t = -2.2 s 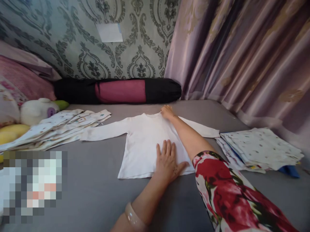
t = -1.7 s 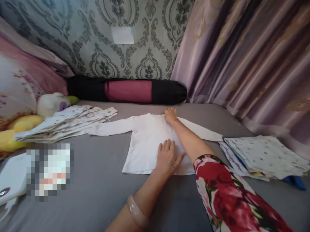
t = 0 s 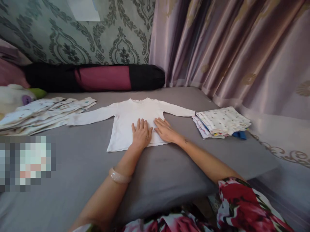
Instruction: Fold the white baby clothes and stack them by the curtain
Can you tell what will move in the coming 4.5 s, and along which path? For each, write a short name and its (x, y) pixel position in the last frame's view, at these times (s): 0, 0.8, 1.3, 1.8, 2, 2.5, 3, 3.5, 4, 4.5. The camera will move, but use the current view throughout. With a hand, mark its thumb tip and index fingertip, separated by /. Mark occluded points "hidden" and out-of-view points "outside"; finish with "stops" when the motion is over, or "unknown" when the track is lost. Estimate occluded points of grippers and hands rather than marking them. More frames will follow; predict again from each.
left hand: (151, 128)/(146, 121) (152, 130)/(147, 122) (154, 131)/(147, 122) (155, 132)/(147, 122) (156, 132)/(147, 123) (154, 111)/(155, 110) (163, 109)/(160, 105) (165, 111)/(160, 102) (165, 111)/(160, 102) (136, 105)/(134, 106)
right hand: (155, 129)/(153, 122) (155, 131)/(154, 123) (173, 111)/(172, 112) (184, 100)/(186, 100) (184, 97)/(183, 96) (178, 89)/(181, 88) (186, 87)/(187, 86) (181, 86)/(183, 84) (173, 86)/(174, 83) (156, 88)/(155, 85)

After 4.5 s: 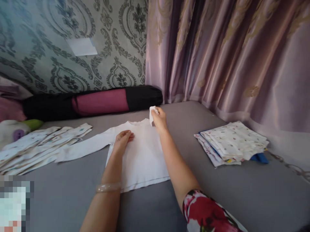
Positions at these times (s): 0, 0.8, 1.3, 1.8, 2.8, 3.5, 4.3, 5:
left hand: (132, 129)/(131, 130) (133, 129)/(133, 126) (128, 131)/(130, 128) (128, 132)/(129, 128) (125, 133)/(127, 128) (124, 132)/(125, 130) unknown
right hand: (152, 110)/(152, 107) (138, 127)/(136, 129) (143, 128)/(149, 123) (143, 126)/(150, 123) (150, 125)/(157, 120) unknown

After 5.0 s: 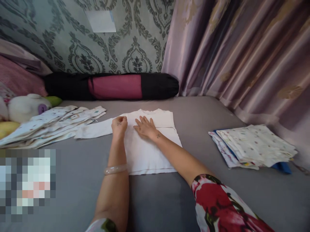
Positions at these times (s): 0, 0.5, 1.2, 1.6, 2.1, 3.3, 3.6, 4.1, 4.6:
left hand: (125, 118)/(127, 119) (118, 119)/(119, 119) (91, 132)/(81, 130) (87, 125)/(81, 125) (83, 117)/(79, 113) (136, 106)/(137, 106) (146, 110)/(148, 109) (145, 113)/(147, 111) (132, 124)/(133, 116)
right hand: (134, 126)/(136, 120) (131, 122)/(133, 115) (131, 122)/(134, 115) (131, 122)/(133, 116) (125, 122)/(127, 119) (154, 116)/(151, 115) (158, 113)/(151, 115) (154, 113)/(154, 112) (159, 117)/(158, 112)

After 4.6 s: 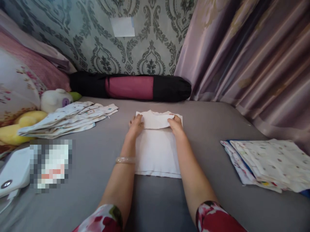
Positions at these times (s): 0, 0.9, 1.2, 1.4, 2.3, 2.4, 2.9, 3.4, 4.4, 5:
left hand: (141, 124)/(142, 116) (144, 121)/(140, 117) (145, 119)/(142, 116) (153, 119)/(151, 114) unknown
right hand: (168, 120)/(167, 114) (173, 122)/(174, 120) (170, 119)/(169, 115) (158, 121)/(158, 115) (161, 122)/(165, 117) (161, 123)/(165, 117) (167, 122)/(171, 117) (168, 123)/(171, 118) (184, 133)/(182, 132) (185, 134)/(182, 133)

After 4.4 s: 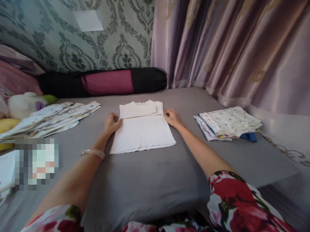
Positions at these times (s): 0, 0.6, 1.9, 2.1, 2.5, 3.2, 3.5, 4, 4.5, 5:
white long-sleeved baby shirt: (142, 126) (142, 125) (142, 126) (142, 126) (142, 126) (142, 125) (143, 125) (142, 119) (142, 113) (143, 111)
left hand: (121, 119)/(118, 117) (119, 120)/(118, 121) (128, 141)/(129, 131) (123, 147)/(122, 144) unknown
right hand: (165, 115)/(164, 114) (166, 115)/(164, 115) (160, 138)/(155, 131) (168, 144)/(163, 141) (174, 144)/(171, 147) (177, 142)/(170, 145) (177, 142)/(169, 143) (174, 128)/(171, 129) (166, 106)/(166, 105) (162, 99)/(162, 100)

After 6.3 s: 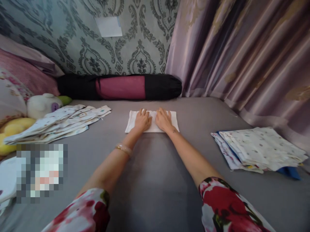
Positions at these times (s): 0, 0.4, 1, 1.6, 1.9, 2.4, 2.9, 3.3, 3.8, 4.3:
left hand: (149, 117)/(148, 113) (150, 119)/(149, 114) (149, 119)/(145, 114) (142, 116)/(138, 115) (140, 118)/(137, 114) (138, 116)/(135, 113) (138, 117)/(135, 114) (145, 118)/(141, 114) (145, 117)/(141, 113) (151, 120)/(147, 115)
right hand: (159, 115)/(158, 111) (152, 120)/(151, 114) (154, 119)/(158, 112) (163, 118)/(164, 114) (163, 118)/(165, 114) (166, 116)/(170, 112) (166, 117)/(171, 113) (159, 118)/(162, 113) (158, 117)/(160, 112) unknown

